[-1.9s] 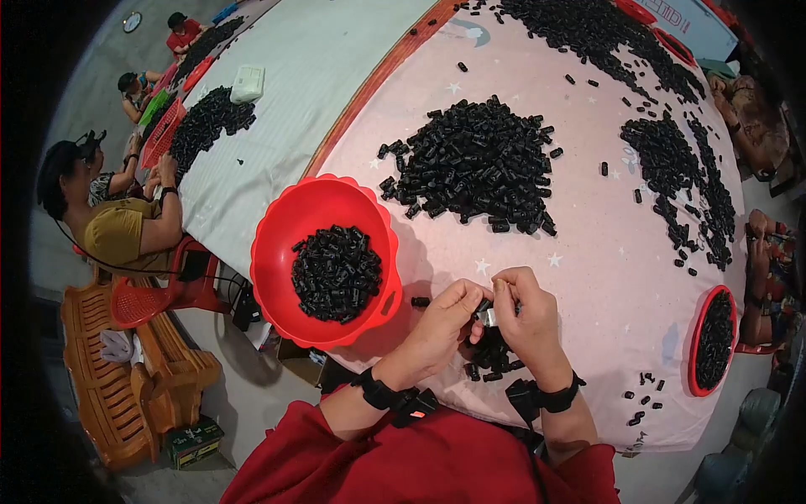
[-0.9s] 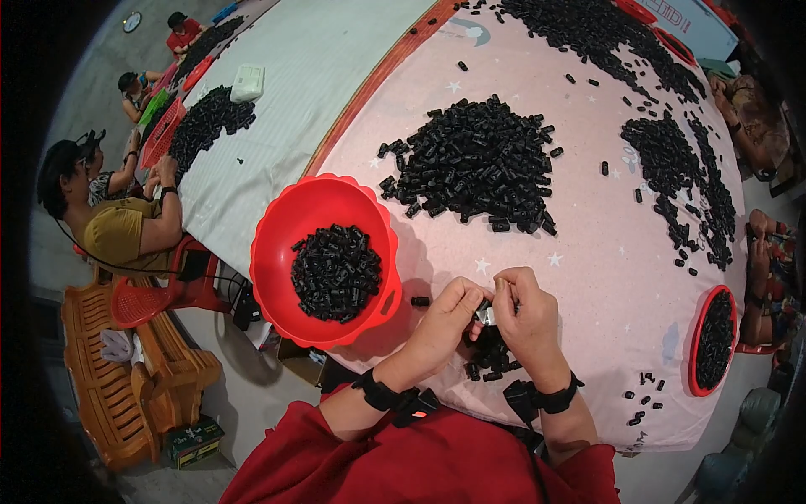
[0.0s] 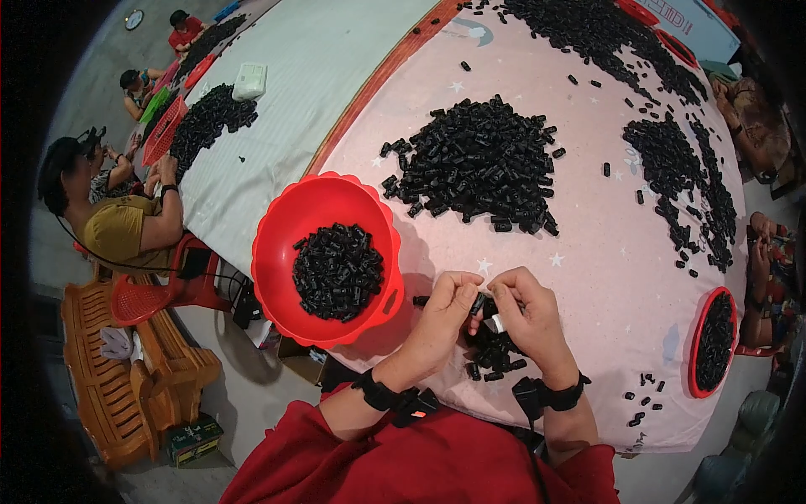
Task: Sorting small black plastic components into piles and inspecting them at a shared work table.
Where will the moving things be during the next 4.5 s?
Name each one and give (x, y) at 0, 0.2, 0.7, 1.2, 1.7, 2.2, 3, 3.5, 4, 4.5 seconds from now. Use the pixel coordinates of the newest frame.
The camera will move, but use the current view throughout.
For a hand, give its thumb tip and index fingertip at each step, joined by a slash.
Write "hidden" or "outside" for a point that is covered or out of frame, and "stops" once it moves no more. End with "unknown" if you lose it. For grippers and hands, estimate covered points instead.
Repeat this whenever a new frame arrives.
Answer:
small silver metal blade tool: (496, 323) (486, 330) (491, 326) (493, 330) (495, 328) (490, 332) (488, 331) (492, 341) (492, 338) (493, 316)
right hand: (496, 290)/(497, 287) (477, 307)/(487, 299) (486, 297)/(488, 295) (487, 298)/(485, 294) (490, 295)/(491, 290) (484, 301)/(489, 299) (482, 302)/(488, 301) (482, 312)/(483, 296) (482, 308)/(486, 300) (501, 286)/(502, 280)

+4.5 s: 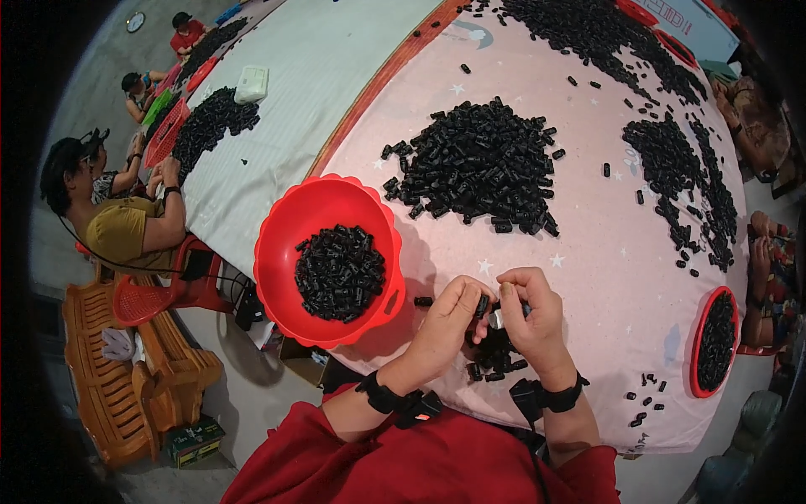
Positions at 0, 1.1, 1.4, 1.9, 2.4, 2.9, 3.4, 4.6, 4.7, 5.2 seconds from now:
small black plastic component: (481, 306) (483, 304) (481, 303) (479, 304) (479, 310) (479, 304) (481, 304) (475, 303) (470, 309) (455, 330)
small silver metal blade tool: (496, 318) (486, 314) (483, 315) (483, 314) (494, 306) (483, 316) (483, 316) (484, 332) (486, 333) (482, 343)
left hand: (473, 285)/(489, 300) (474, 287)/(488, 299) (472, 287)/(486, 299) (470, 287)/(484, 300) (468, 291)/(483, 304) (466, 287)/(483, 300) (469, 289)/(484, 302) (466, 285)/(479, 283) (462, 289)/(477, 286) (445, 309)/(463, 308)
right hand: (504, 288)/(505, 281) (500, 288)/(505, 281) (495, 288)/(502, 281) (498, 287)/(501, 282) (507, 282)/(512, 277) (494, 291)/(501, 285) (495, 291)/(501, 286) (478, 308)/(485, 301) (477, 308)/(484, 303) (477, 311)/(476, 310)

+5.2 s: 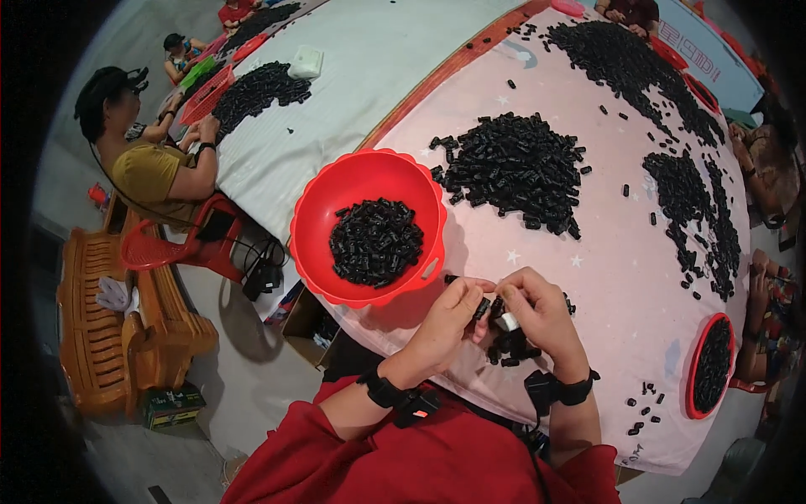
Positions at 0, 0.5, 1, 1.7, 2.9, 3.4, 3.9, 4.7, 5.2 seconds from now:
small black plastic component: (481, 309) (475, 334) (475, 329) (475, 315) (474, 311) (473, 310) (471, 313) (488, 301) (498, 293)
small silver metal blade tool: (506, 323) (533, 283) (512, 312) (483, 328) (481, 322) (480, 319) (501, 314) (492, 336) (507, 328)
left hand: (475, 286)/(491, 290) (470, 311)/(486, 324) (472, 306)/(490, 319) (465, 299)/(480, 306) (462, 297)/(477, 302) (460, 295)/(475, 303) (459, 294)/(474, 301) (478, 289)/(485, 289) (492, 279)/(498, 280)
right hand: (505, 291)/(503, 292) (538, 259)/(532, 262) (515, 279)/(514, 284) (491, 299)/(494, 293) (495, 294)/(499, 289) (499, 293)/(502, 288) (508, 284)/(509, 284) (486, 309)/(490, 303) (502, 301)/(504, 296)

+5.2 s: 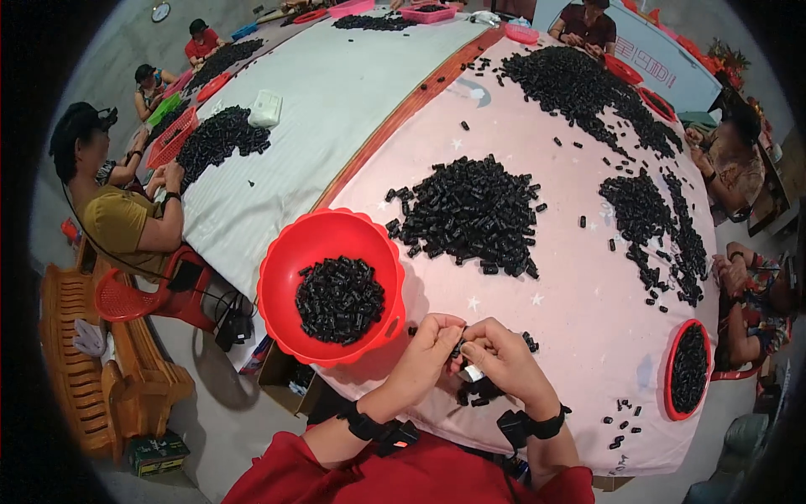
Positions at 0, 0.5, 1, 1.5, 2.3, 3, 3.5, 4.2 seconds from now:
small black plastic component: (461, 340) (484, 343) (488, 366) (477, 363) (473, 367) (474, 372) (474, 372) (482, 365)
small silver metal blade tool: (472, 373) (496, 377) (493, 400) (476, 405) stops
left hand: (454, 328)/(461, 327) (483, 319)/(491, 322) (479, 346)/(497, 355) (467, 353)/(482, 355) stops
right hand: (465, 348)/(467, 343) (495, 345)/(492, 336) (496, 370)/(497, 367) (484, 376)/(484, 371) (491, 371)/(492, 365) (483, 372)/(483, 372) (487, 374)/(487, 370) (489, 374)/(490, 366)

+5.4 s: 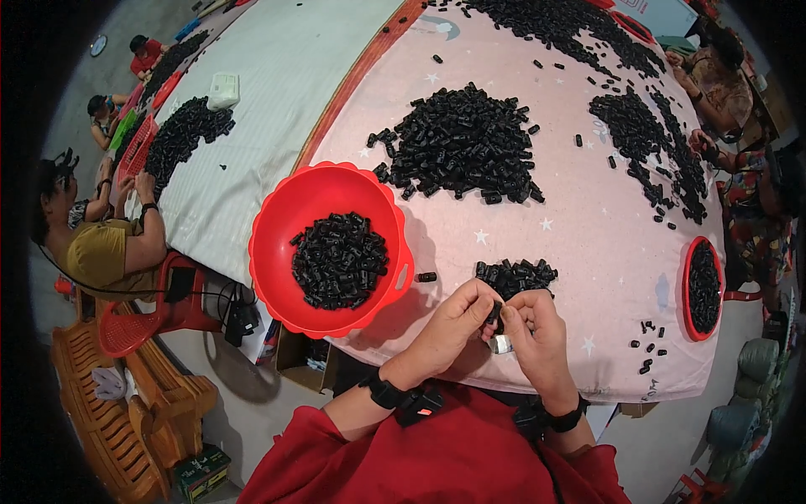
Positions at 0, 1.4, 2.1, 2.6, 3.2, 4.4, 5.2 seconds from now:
small silver metal blade tool: (500, 344) (494, 319) (510, 310) (487, 336) (491, 339) (489, 338) (494, 322)
right hand: (505, 313)/(510, 307) (507, 295)/(510, 293) (525, 289)/(526, 287) (491, 314)/(501, 303) (496, 313)/(501, 311) (494, 312)/(502, 307) (511, 299)/(514, 298)

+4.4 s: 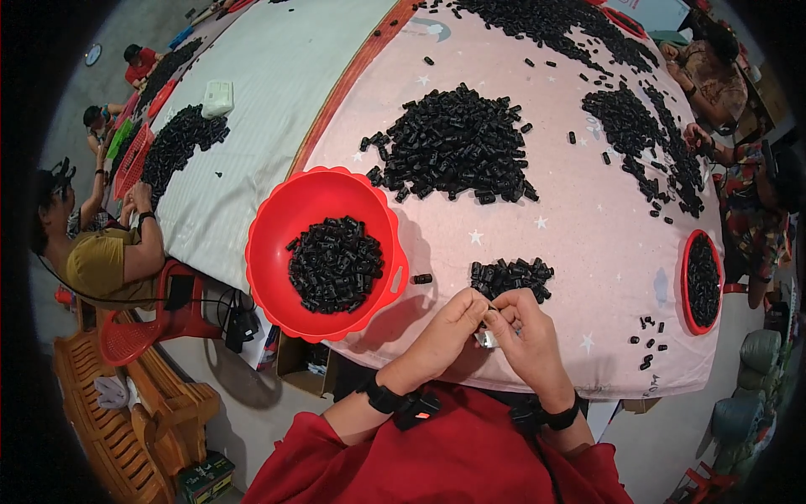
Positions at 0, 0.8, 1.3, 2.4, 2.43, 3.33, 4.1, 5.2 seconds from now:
small silver metal blade tool: (486, 338) (491, 322) (491, 322) (493, 320) (492, 320) (484, 337) (494, 339) (489, 345)
right hand: (491, 312)/(499, 307) (507, 299)/(510, 297) (507, 299)/(510, 297) (511, 296)/(514, 296) (510, 297)/(513, 296) (490, 313)/(498, 306) (498, 313)/(502, 303) (493, 317)/(494, 307)

